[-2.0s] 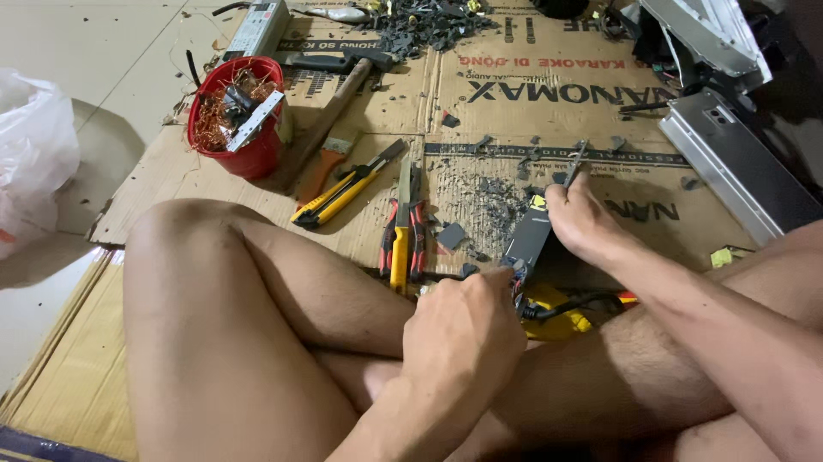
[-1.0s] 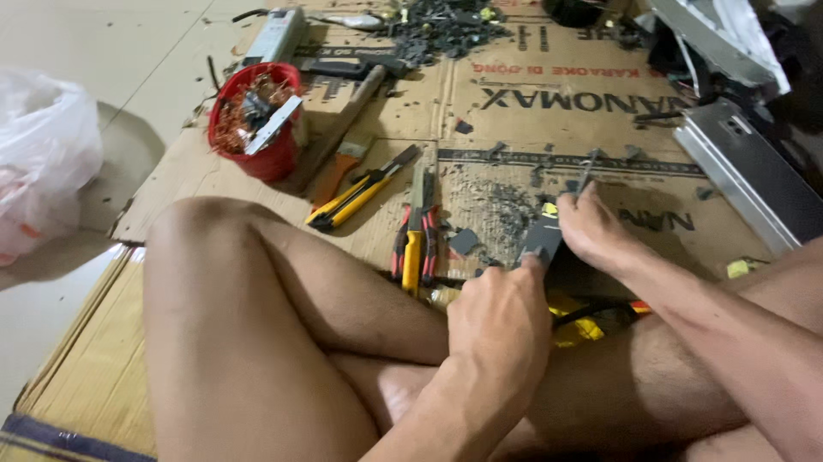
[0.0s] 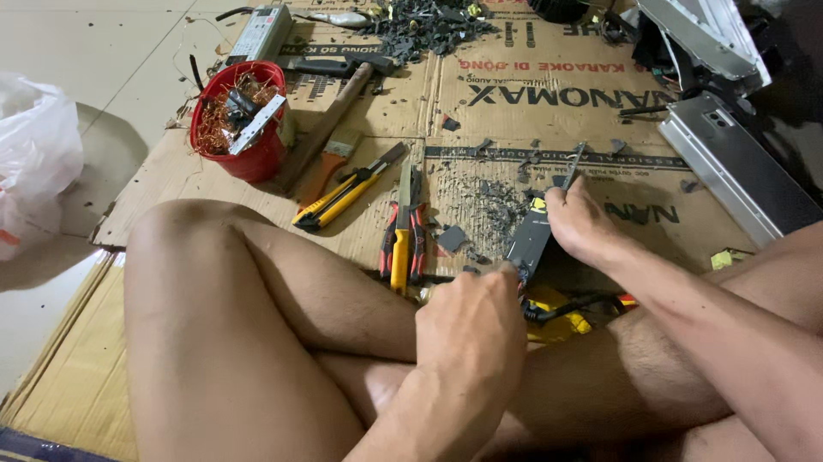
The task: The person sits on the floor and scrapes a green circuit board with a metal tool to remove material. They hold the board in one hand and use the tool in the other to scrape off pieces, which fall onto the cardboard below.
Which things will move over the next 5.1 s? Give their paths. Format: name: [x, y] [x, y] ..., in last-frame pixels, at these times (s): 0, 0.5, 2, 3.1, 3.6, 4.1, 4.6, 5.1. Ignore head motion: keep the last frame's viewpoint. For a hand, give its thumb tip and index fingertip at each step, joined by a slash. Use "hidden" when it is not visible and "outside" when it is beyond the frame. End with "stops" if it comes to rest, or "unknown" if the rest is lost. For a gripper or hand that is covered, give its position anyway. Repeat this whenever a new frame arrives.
metal scraping tool: [519, 266] [521, 246] [521, 267] [524, 240] [526, 247] [528, 254] [530, 260] [533, 245]
left hand: [491, 301]/[503, 300] [489, 284]/[510, 279] [482, 304]/[501, 306] [503, 261]/[526, 273] [516, 256]/[535, 249] [513, 272]/[520, 285] [502, 305]/[518, 304] [510, 292]/[524, 281]
right hand: [559, 187]/[584, 174] [558, 186]/[571, 185] [560, 188]/[585, 173] [553, 191]/[568, 188] [552, 190]/[576, 186] [551, 188]/[571, 185] [562, 186]/[572, 190] [556, 184]/[578, 178]

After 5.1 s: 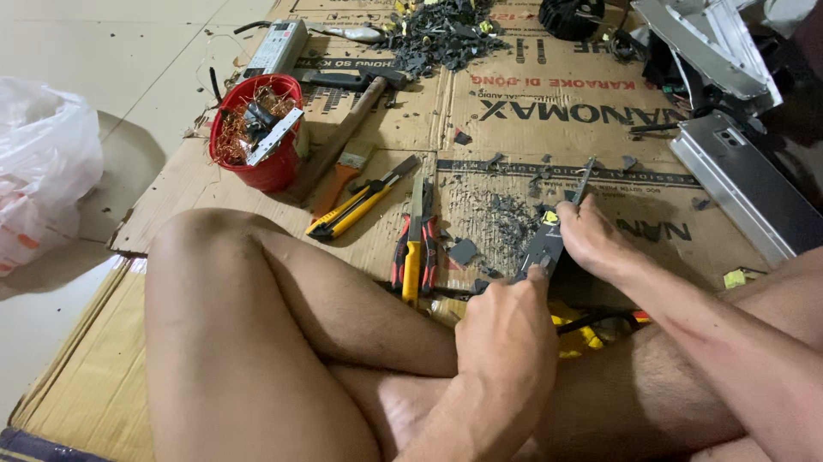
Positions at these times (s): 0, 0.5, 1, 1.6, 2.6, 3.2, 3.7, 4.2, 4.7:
left hand: [521, 308]/[535, 297] [517, 298]/[535, 299] [518, 297]/[533, 305] [525, 307]/[533, 297] [535, 269]/[536, 272] [531, 284]/[536, 278] [536, 295]/[539, 274] [520, 300]/[528, 299] [510, 308]/[529, 296]
right hand: [566, 202]/[587, 196] [568, 200]/[591, 195] [568, 200]/[578, 207] [569, 202]/[575, 214] [564, 191]/[591, 179] [564, 191]/[590, 181] [568, 193]/[591, 183] [568, 189]/[595, 178] [567, 191]/[598, 177]

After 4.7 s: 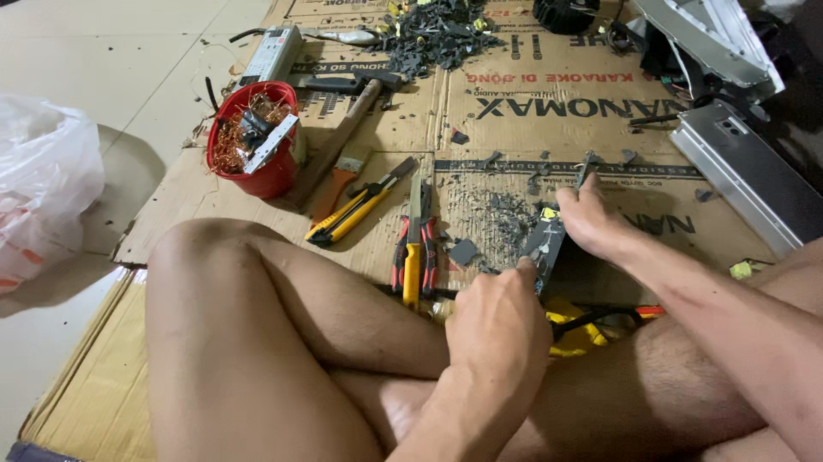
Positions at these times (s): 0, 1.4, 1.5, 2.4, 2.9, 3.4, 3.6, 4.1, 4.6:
metal scraping tool: [532, 257] hidden hidden [545, 265] [548, 255] [550, 252] [552, 249] [555, 241] [552, 238]
left hand: [507, 308]/[527, 295] [547, 258]/[551, 260] [544, 246]/[551, 260] [516, 313]/[539, 265] [526, 294]/[537, 294] [542, 281]/[538, 289] [542, 289]/[540, 275] [549, 279]/[545, 257] [547, 281]/[544, 254]
right hand: [564, 187]/[596, 172] [565, 193]/[591, 181] [571, 192]/[593, 180] [571, 194]/[595, 177] [567, 192]/[597, 175] [562, 191]/[580, 189] [566, 188]/[584, 185] [564, 193]/[583, 181] [558, 194]/[592, 182]

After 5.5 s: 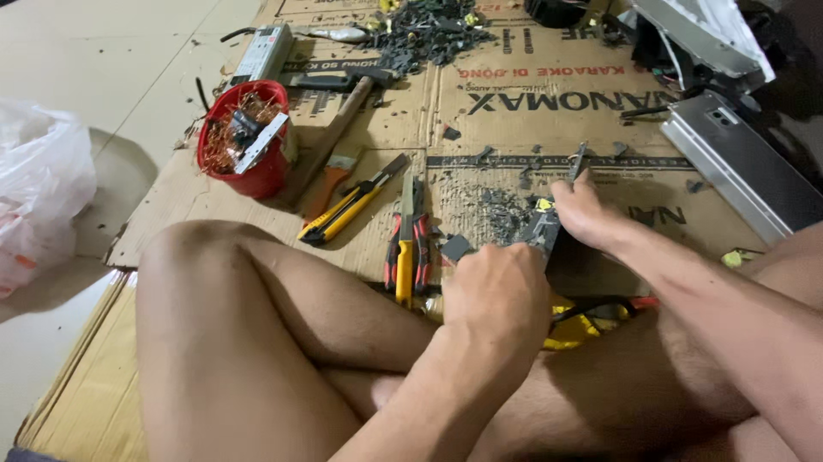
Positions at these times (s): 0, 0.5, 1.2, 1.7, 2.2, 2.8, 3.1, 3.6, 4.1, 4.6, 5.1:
left hand: [519, 287]/[531, 296] [518, 285]/[527, 260] [532, 282]/[534, 286] [523, 278]/[526, 283] [523, 277]/[525, 266] [526, 251]/[534, 252] [522, 270]/[530, 261] [524, 273]/[527, 255] [515, 287]/[520, 269] [510, 270]/[530, 267] [514, 268]/[530, 256]

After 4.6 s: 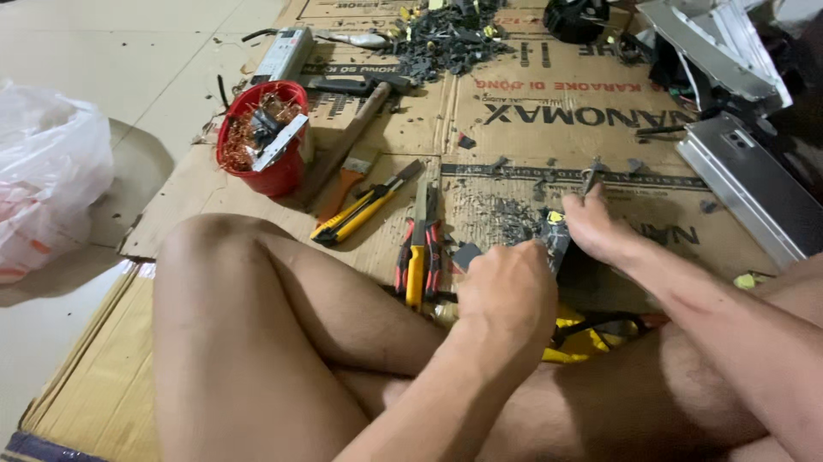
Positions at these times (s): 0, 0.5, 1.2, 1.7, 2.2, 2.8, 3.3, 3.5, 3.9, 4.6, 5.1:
metal scraping tool: [543, 242] [543, 236] [547, 239] [549, 241] hidden hidden hidden [545, 245] [543, 251] [539, 262] [529, 254]
left hand: [523, 278]/[543, 277] [528, 277]/[543, 266] [524, 292]/[538, 288] [531, 283]/[543, 272] [539, 267]/[543, 258] [539, 267]/[536, 258] [531, 285]/[537, 279] [536, 285]/[540, 275] [532, 273]/[534, 268] [524, 294]/[532, 288] [514, 281]/[523, 282]
right hand: [573, 197]/[601, 188] [569, 198]/[592, 191] [571, 196]/[595, 191] [571, 199]/[587, 200] [572, 196]/[587, 189] [573, 194]/[588, 192] [573, 193]/[593, 188] [574, 194]/[596, 188] [570, 199]/[590, 194] [580, 240]/[571, 233] [533, 249]/[578, 250]

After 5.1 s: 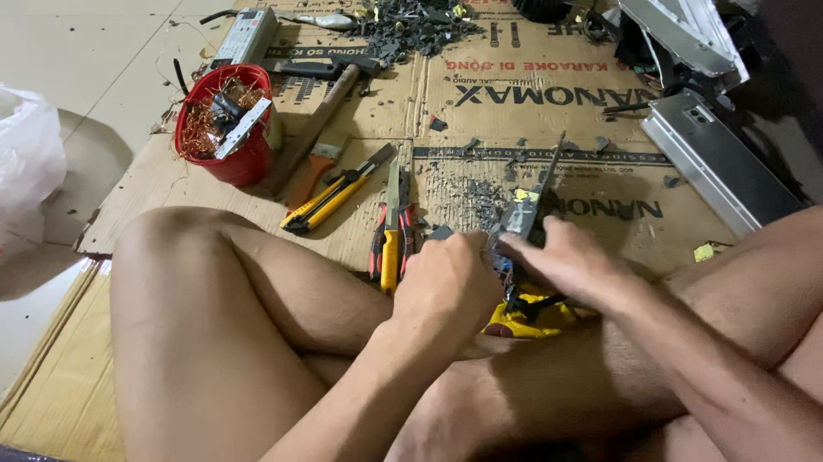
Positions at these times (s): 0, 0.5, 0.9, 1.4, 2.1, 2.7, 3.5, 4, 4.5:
green circuit board with gray coating: [525, 210] [505, 214] [514, 210] [508, 206] [501, 208] [499, 210] [498, 212] [513, 214] [519, 215]
metal scraping tool: [494, 236] [492, 239] [480, 240] [504, 221] [502, 237] [494, 266] [498, 274] [499, 273] hidden
left hand: [479, 263]/[490, 264] [484, 254]/[494, 249] [469, 261]/[476, 254] [494, 243]/[499, 232] [487, 258]/[496, 262] [486, 290]/[494, 287] [489, 302]/[495, 305] [488, 305]/[490, 309] [507, 305]/[510, 310]
right hand: [498, 231]/[543, 230] [497, 267]/[517, 266] [515, 235]/[561, 224] [513, 235]/[548, 228] [526, 275]/[532, 228] [525, 256]/[544, 240] [500, 213]/[511, 195] [514, 212]/[543, 205] [529, 209]/[541, 214]

